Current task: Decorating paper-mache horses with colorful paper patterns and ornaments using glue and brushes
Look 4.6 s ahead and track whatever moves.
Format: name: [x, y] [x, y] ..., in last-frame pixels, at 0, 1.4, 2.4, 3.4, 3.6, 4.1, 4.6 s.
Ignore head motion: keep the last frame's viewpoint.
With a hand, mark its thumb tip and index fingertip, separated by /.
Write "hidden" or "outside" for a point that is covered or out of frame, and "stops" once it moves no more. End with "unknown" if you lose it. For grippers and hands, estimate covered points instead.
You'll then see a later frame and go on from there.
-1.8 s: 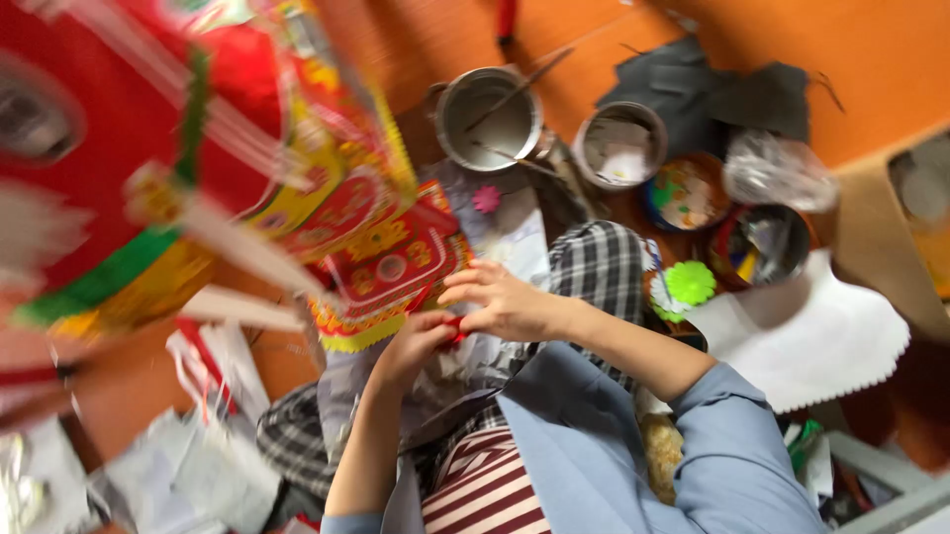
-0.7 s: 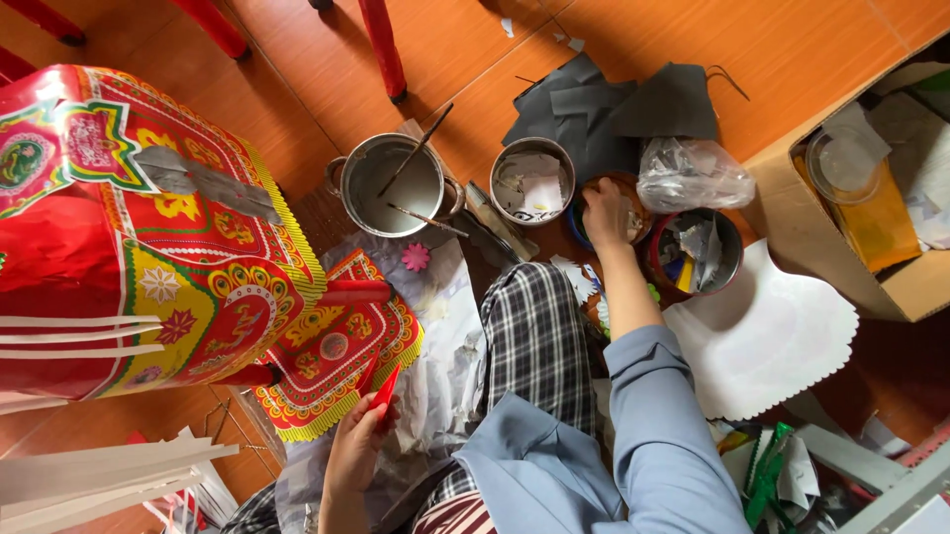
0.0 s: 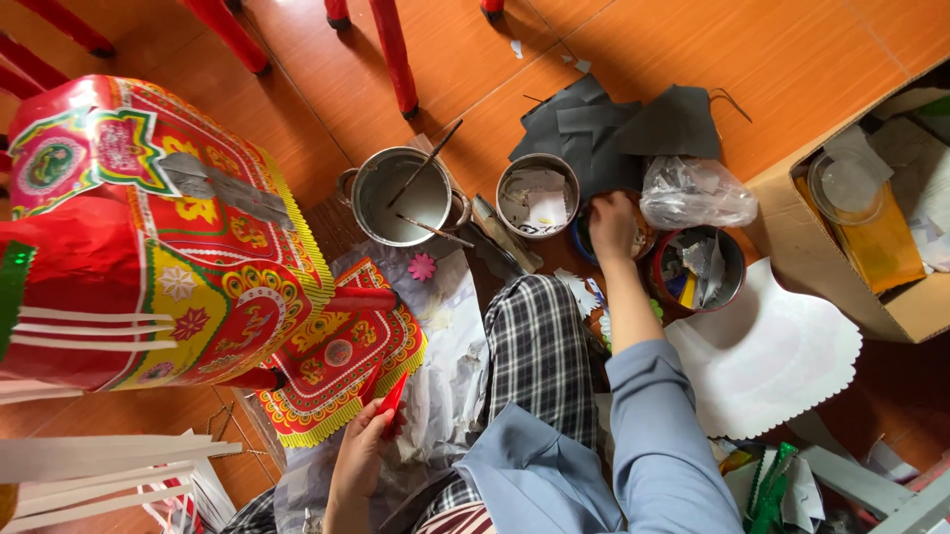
red paper horse ear: [392, 398] [318, 434] [349, 423] [340, 427] [335, 437] stops
red paper horse ear: [373, 384] hidden hidden [331, 425] [327, 425] stops
small gold foil paper piece: hidden hidden hidden [340, 454] [332, 447] [337, 431] [335, 424]
left hand: [392, 412]/[399, 406] [310, 459]/[311, 436] [343, 440]/[346, 435] [339, 436]/[340, 424] [340, 443]/[334, 423] [326, 441]/[337, 427] [335, 436]/[351, 425]
right hand: [599, 210]/[591, 201] [335, 425]/[332, 418] [367, 417]/[363, 409] [350, 450]/[345, 443] [336, 448]/[342, 435] [337, 438]/[339, 390] [336, 443]/[325, 391]

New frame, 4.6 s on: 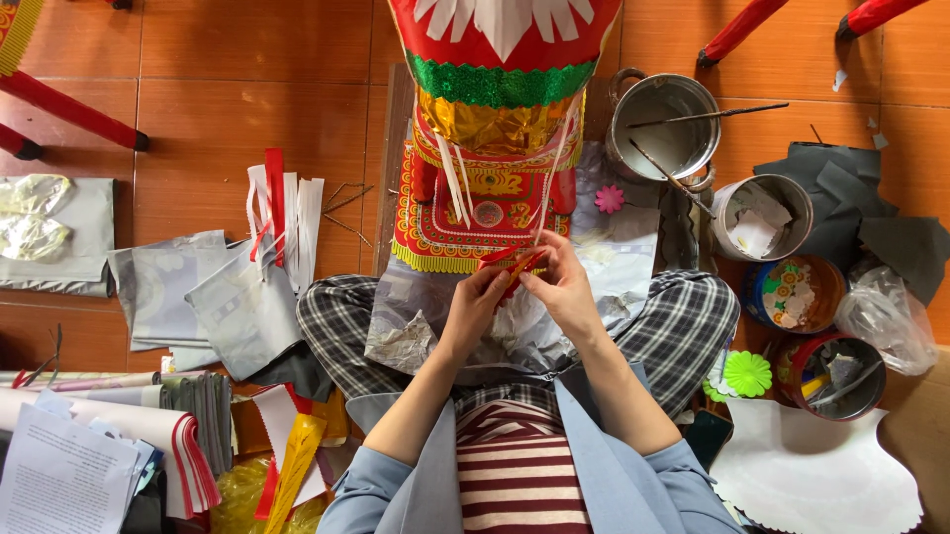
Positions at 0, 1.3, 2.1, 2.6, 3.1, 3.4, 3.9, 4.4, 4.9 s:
red paper horse ear: [512, 277] [505, 280] [510, 281] [513, 281] [515, 286] [513, 287] [494, 255] [524, 261] [537, 252]
small gold foil paper piece: [525, 263] [531, 269] hidden hidden hidden hidden hidden [573, 249] [562, 260]
left hand: [507, 272]/[515, 274] [515, 283]/[514, 269] [512, 282]/[514, 277] [513, 282]/[518, 278] [508, 288]/[514, 284] [504, 290]/[511, 285] [490, 263]/[494, 254] [533, 264]/[530, 245] [543, 254]/[552, 236]
right hand: [516, 278]/[536, 232] [525, 276]/[528, 258] [518, 275]/[540, 220] [519, 272]/[541, 224] [525, 273]/[536, 241] [523, 272]/[530, 247] [492, 282]/[502, 272] [574, 252]/[574, 246] [563, 256]/[561, 260]

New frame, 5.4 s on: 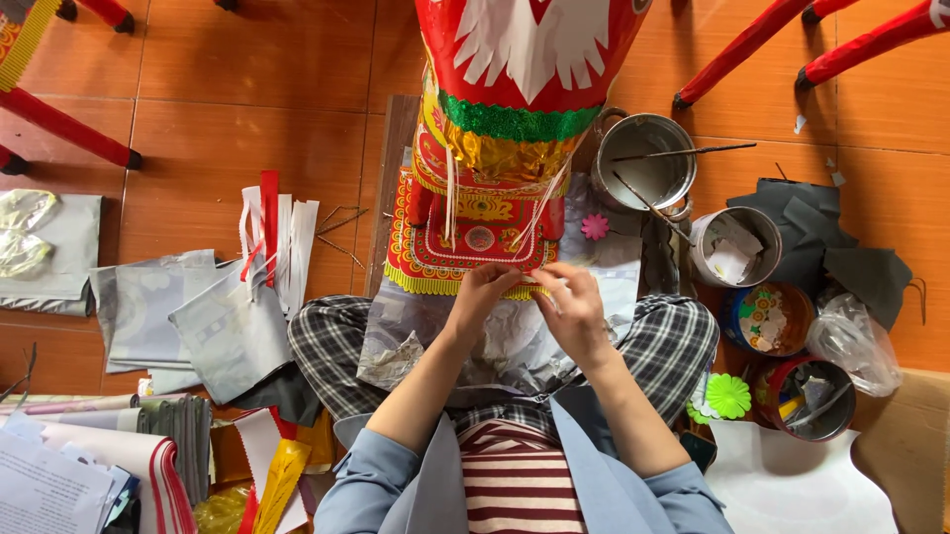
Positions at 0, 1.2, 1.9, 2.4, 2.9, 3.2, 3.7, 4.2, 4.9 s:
red paper horse ear: [520, 280] [521, 281] hidden hidden hidden [510, 275] [492, 269] [477, 263] [497, 279]
small gold foil paper piece: [534, 288] [543, 287] [548, 294] [522, 289] [524, 274] [526, 274] [564, 192] [560, 233] [553, 326]
left hand: [524, 272]/[525, 274] [535, 287]/[527, 282] [529, 291]/[527, 279] [522, 286]/[517, 284] [519, 266]/[521, 269] [505, 271]/[504, 276] [479, 269]/[469, 269] [488, 279]/[477, 274] [493, 280]/[504, 264]
right hand: [535, 286]/[533, 270] [527, 284]/[532, 279] [522, 292]/[529, 283] [525, 292]/[527, 278] [526, 280]/[529, 267] [535, 263]/[543, 254] [567, 181]/[601, 155] [597, 199]/[609, 156] [546, 318]/[498, 272]

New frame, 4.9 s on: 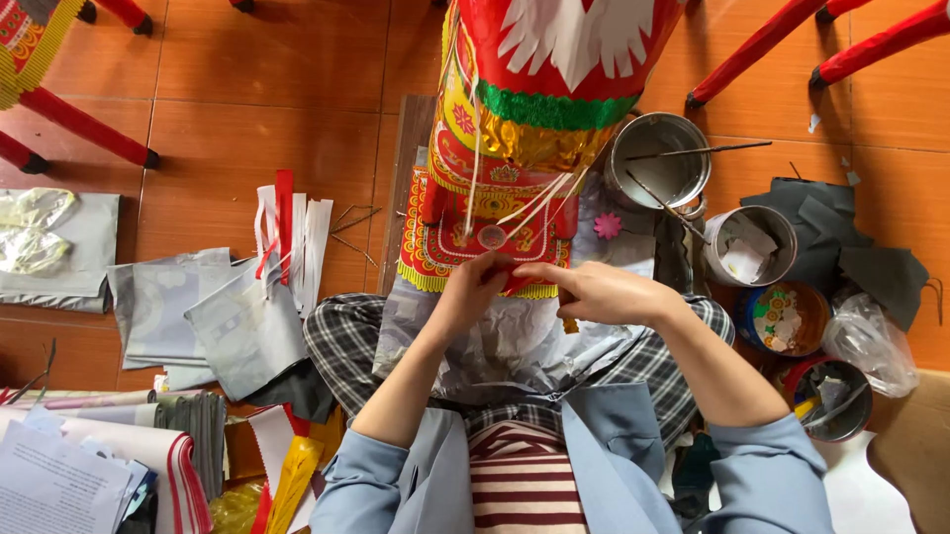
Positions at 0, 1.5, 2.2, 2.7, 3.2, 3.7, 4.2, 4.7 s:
glue brush with thin wooden handle: [667, 208] [667, 208] [667, 208] [667, 208] [667, 208] [667, 208] [666, 181] [645, 224]
red paper horse ear: [512, 277] [532, 289] [542, 282] [539, 282] [533, 287] [546, 280] [524, 276] [507, 284]
red paper horse ear: hidden [522, 292] [519, 289] [516, 289] [517, 289] [532, 279] [507, 266] [491, 271]
small gold foil paper piece: [570, 323] [542, 284] [553, 268] [546, 271] hidden hidden hidden hidden
left hand: [508, 279]/[520, 263] [543, 302]/[541, 277] [532, 287]/[536, 281] [528, 290]/[532, 285] [516, 296]/[520, 275] [531, 299]/[553, 298] [508, 296]/[515, 290] [509, 303]/[503, 299]
right hand: [563, 315]/[515, 269] [545, 272]/[580, 221] [534, 278]/[559, 226] [536, 275]/[557, 230] [543, 272]/[561, 225] [565, 261]/[571, 221] [661, 225]/[657, 213] [637, 225]/[633, 214]

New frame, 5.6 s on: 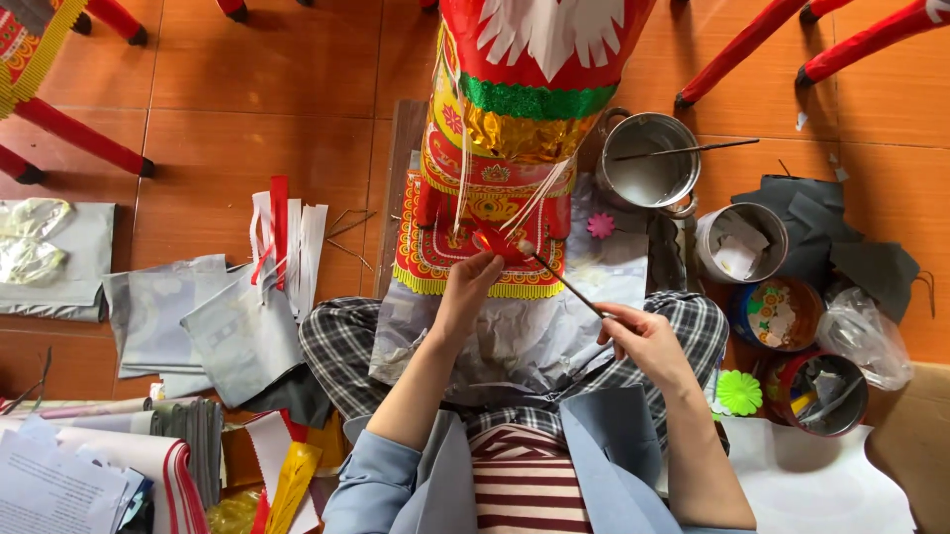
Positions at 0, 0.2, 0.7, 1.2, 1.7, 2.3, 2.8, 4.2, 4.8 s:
glue brush with thin wooden handle: [567, 285] [568, 301] [566, 289] [565, 295] [561, 303] [633, 252] [687, 214] stops
red paper horse ear: [500, 246] [495, 242] [493, 250] [496, 257] [500, 262] [521, 261] [576, 221] outside outside
red paper horse ear: [487, 240] [477, 235] [480, 245] [487, 245] [492, 253] [501, 250] [480, 234] outside outside
left hand: [506, 254]/[514, 254] [502, 255]/[510, 255] [495, 256]/[503, 263] [495, 261]/[501, 272] [492, 271]/[491, 285] [514, 285]/[522, 283] [495, 271]/[505, 246] outside outside
right hand: [605, 324]/[593, 305] [595, 328]/[588, 310] [589, 315]/[588, 300] [595, 315]/[592, 305] [591, 320]/[584, 318] [571, 252]/[554, 237] [553, 257]/[564, 255] outside outside

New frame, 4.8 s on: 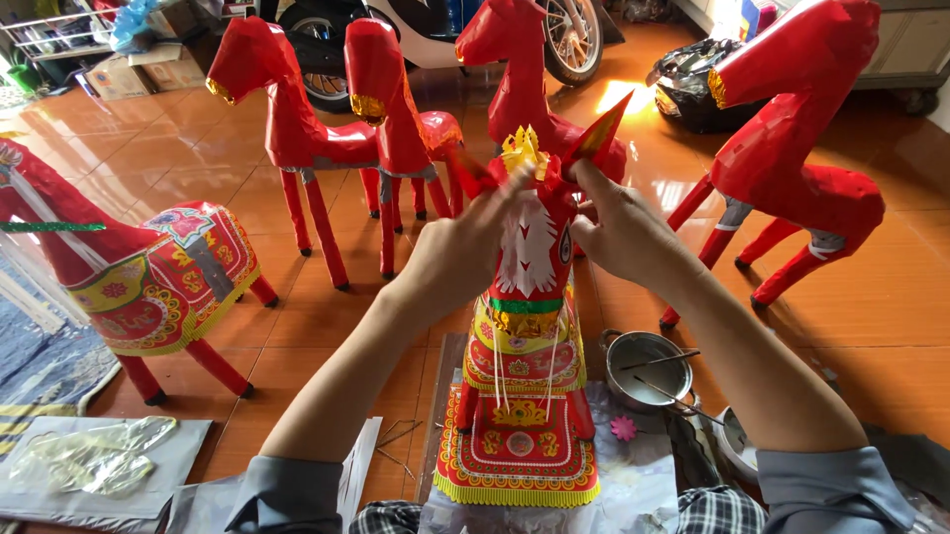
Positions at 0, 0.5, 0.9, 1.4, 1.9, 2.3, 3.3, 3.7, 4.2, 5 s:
red paper horse ear: [597, 138] [583, 146] [578, 147] [587, 145] [581, 135] [579, 137] [569, 154] hidden hidden hidden
red paper horse ear: [473, 174] [469, 147] [464, 149] [472, 149] [470, 141] [464, 131] [471, 161] hidden hidden hidden
small gold foil paper piece: [600, 135] [592, 152] [583, 144] [588, 145] [584, 136] [578, 137] hidden hidden hidden hidden
left hand: [483, 236]/[534, 182] [510, 207]/[524, 149] [512, 214]/[528, 148] [512, 210]/[520, 138] [528, 193]/[505, 125] [504, 169]/[500, 127] [391, 280]/[367, 249] [470, 504]/[473, 484] [414, 475]/[410, 465] [458, 477]/[454, 465]
right hand: [581, 222]/[564, 178] [585, 218]/[550, 180] [582, 216]/[552, 182] [566, 217]/[569, 205] [549, 201]/[568, 199] [545, 214]/[561, 193] [672, 309]/[675, 303] [801, 524]/outside [804, 518]/[790, 531] outside

